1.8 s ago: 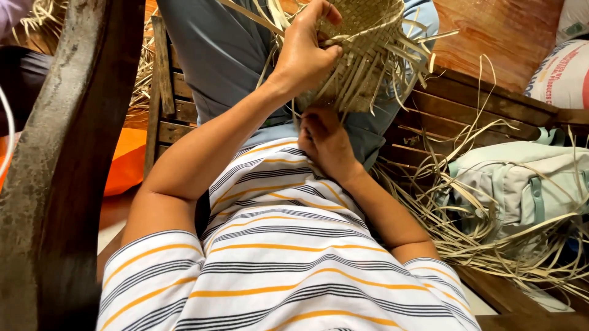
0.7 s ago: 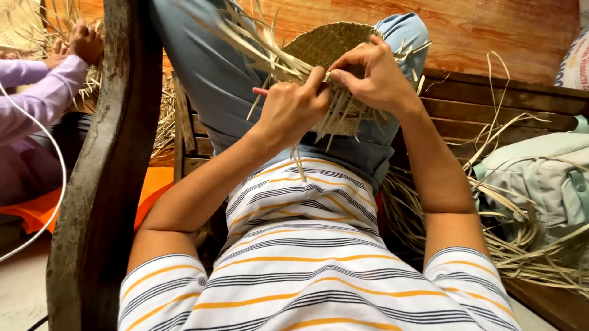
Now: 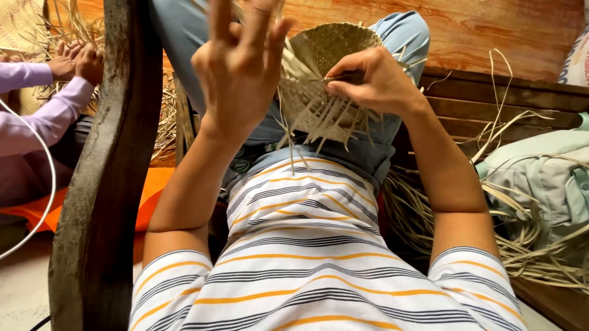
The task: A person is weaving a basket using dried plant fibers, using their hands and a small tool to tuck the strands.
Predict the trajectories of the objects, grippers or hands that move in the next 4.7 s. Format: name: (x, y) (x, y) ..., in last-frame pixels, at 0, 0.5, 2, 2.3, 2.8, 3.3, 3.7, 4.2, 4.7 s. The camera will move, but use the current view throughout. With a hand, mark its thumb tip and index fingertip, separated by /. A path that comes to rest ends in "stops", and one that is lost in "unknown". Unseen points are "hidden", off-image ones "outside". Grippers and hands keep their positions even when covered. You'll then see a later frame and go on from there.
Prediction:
small pink-handled weaving tool: (290, 92) (300, 90) (294, 111) (291, 111) (291, 110) (293, 106) (290, 106) (286, 98) (286, 99)
left hand: (290, 18)/outside (309, 93)/(305, 87) (330, 94)/(331, 95) (326, 93)/(327, 94) (327, 92)/(327, 93) (333, 86)/(329, 88) (323, 90)/(328, 89) (308, 94)/(324, 85) (306, 93)/(321, 86)
right hand: (328, 88)/(325, 85) (336, 79)/(325, 65) (333, 12)/(316, 3) (335, 77)/(339, 79) (340, 64)/(348, 68) (353, 155)/(348, 153) (349, 76)/(355, 74) (342, 81)/(350, 79) (343, 81)/(349, 79)

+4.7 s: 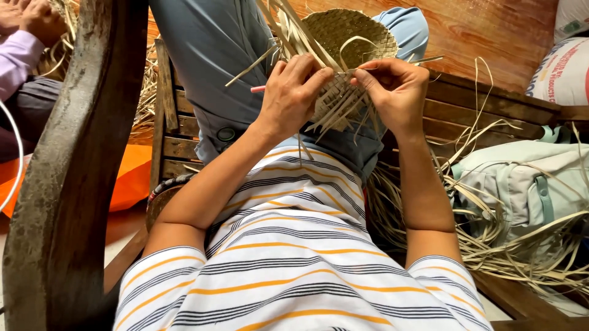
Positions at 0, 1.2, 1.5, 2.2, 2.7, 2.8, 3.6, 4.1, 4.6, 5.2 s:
woven fiber basket: (344, 68) (346, 63) (346, 61) (340, 54) (344, 59) (344, 57) (341, 64) (336, 56) stops
small pink-handled weaving tool: (290, 83) (323, 59) (323, 57) hidden hidden hidden hidden hidden hidden hidden
left hand: (311, 80)/(329, 73) (312, 77)/(306, 78) (315, 71)/(304, 72) (310, 59)/(304, 64) (309, 65)/(305, 68) (311, 68)/(309, 70) (329, 69)/(329, 68) (328, 101)/(323, 104) (300, 106)/(284, 119) (291, 118)/(294, 124)
right hand: (352, 71)/(358, 70) (326, 93)/(364, 68) (327, 91)/(336, 76) (321, 98)/(325, 103) (308, 132)/(299, 130) (310, 126)/(316, 120) (337, 81)/(331, 63) (344, 52)/(342, 49) (343, 59)/(336, 54) (338, 58)/(344, 61)

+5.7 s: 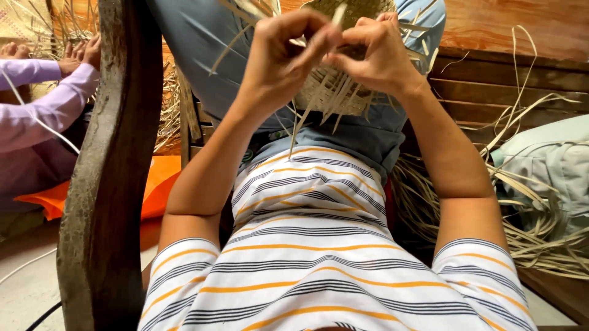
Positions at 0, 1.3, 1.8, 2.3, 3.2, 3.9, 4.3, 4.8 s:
woven fiber basket: (335, 53) (344, 55) (339, 43) (338, 45) (322, 52) stops
small pink-handled weaving tool: hidden hidden hidden hidden (311, 73) (307, 75) (281, 88) (331, 35)
left hand: (342, 34)/(338, 44) (327, 66)/(327, 65) (343, 33)/(348, 75) (332, 85)/(322, 97) (321, 73)/(308, 65) (301, 81)/(318, 61) (292, 83)/(313, 60) (321, 56)/(321, 52)
right hand: (322, 63)/(331, 52) (339, 42)/(344, 44) (331, 36)/(330, 22) (346, 22)/(337, 22) (345, 47)/(346, 49) (338, 47)/(341, 49) (334, 51)/(337, 51) (336, 52)/(340, 45)

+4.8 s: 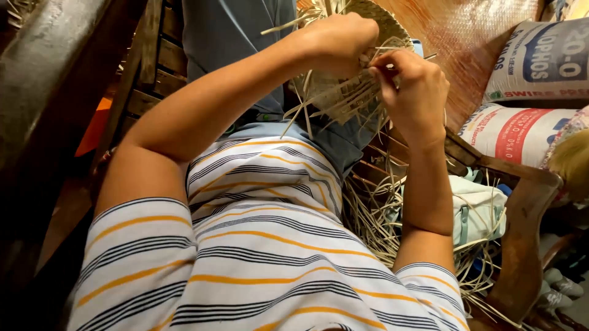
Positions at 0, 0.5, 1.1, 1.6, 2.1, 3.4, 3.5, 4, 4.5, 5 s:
woven fiber basket: (353, 59) (356, 60) (365, 57) (364, 53) (371, 59) (378, 56) (374, 57) (366, 55) (369, 58) (382, 66)
small pink-handled weaving tool: (364, 48) hidden hidden (321, 58) (318, 63) hidden hidden (299, 66) (313, 62) hidden
left hand: (346, 62)/(346, 58) (360, 64)/(343, 55) (351, 55)/(343, 42) (365, 50)/(357, 54) (365, 52)/(355, 56) (386, 54)/(363, 59) (367, 41)/(361, 39) (337, 57)/(335, 55) (338, 59)/(345, 58) (369, 71)/(361, 67)
right hand: (371, 67)/(378, 63) (365, 62)/(374, 67) (366, 71)/(367, 64) (333, 111)/(332, 107) (307, 126)/(307, 124) (369, 51)/(374, 49) (362, 50)/(372, 49) (365, 46)/(378, 32) (369, 49)/(375, 37) (400, 40)/(385, 38)

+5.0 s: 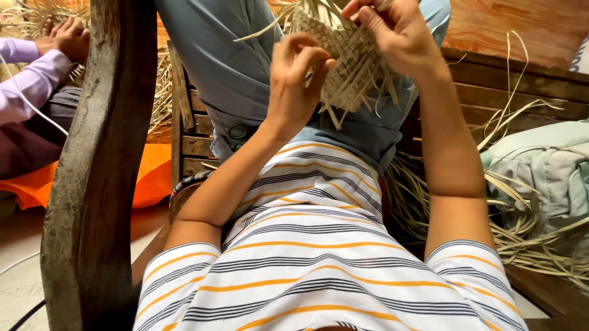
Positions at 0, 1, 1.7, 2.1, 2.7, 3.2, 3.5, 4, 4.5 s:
woven fiber basket: (348, 46) (333, 43) (326, 45) (326, 46) (327, 49) (326, 44) (330, 45) (334, 45) (337, 44)
small pink-handled weaving tool: hidden hidden (292, 69) (284, 63) (259, 76) (325, 18) (327, 12) (325, 10) (330, 12)
left hand: (332, 58)/(323, 58) (326, 43)/(324, 50) (311, 60)/(319, 52) (299, 64)/(317, 54) (281, 79)/(284, 78) (332, 41)/(307, 34) (339, 50)/(326, 46) (333, 42)/(329, 39) (332, 44)/(338, 23)
right hand: (357, 12)/(344, 17) (354, 38)/(363, 41) (342, 42)/(347, 50) (344, 47)/(348, 54) (336, 59)/(340, 51) (331, 53)/(334, 43) (348, 43)/(337, 44) (339, 44)/(337, 47) (334, 48)/(333, 48)

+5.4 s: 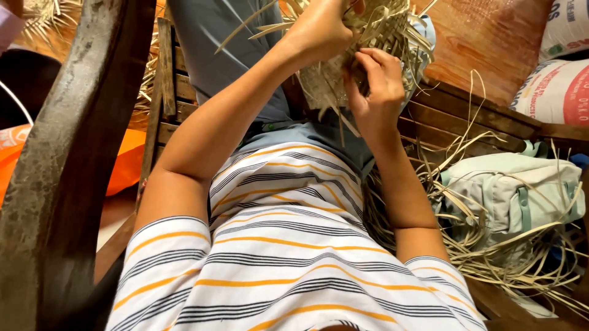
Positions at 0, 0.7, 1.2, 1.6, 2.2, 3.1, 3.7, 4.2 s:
woven fiber basket: (354, 44) (361, 44) (365, 50) (367, 50) (364, 50) (349, 44) (362, 47) (357, 47)
small pink-handled weaving tool: hidden hidden hidden hidden (306, 34) (272, 89) (287, 85) (300, 61)
left hand: (350, 33)/(356, 15) (346, 31)/(360, 11) (344, 48)/(349, 39) (336, 32)/(346, 35) (351, 32)/(354, 39) (324, 71)/(319, 79) (334, 70)/(325, 82) (326, 58)/(328, 51)
right hand: (347, 67)/(358, 53) (318, 110)/(319, 101) (330, 162)/(315, 138) (381, 51)/(389, 25) (360, 44)/(353, 48) (347, 25)/(351, 31) (348, 43)/(346, 37) (351, 30)/(348, 33)

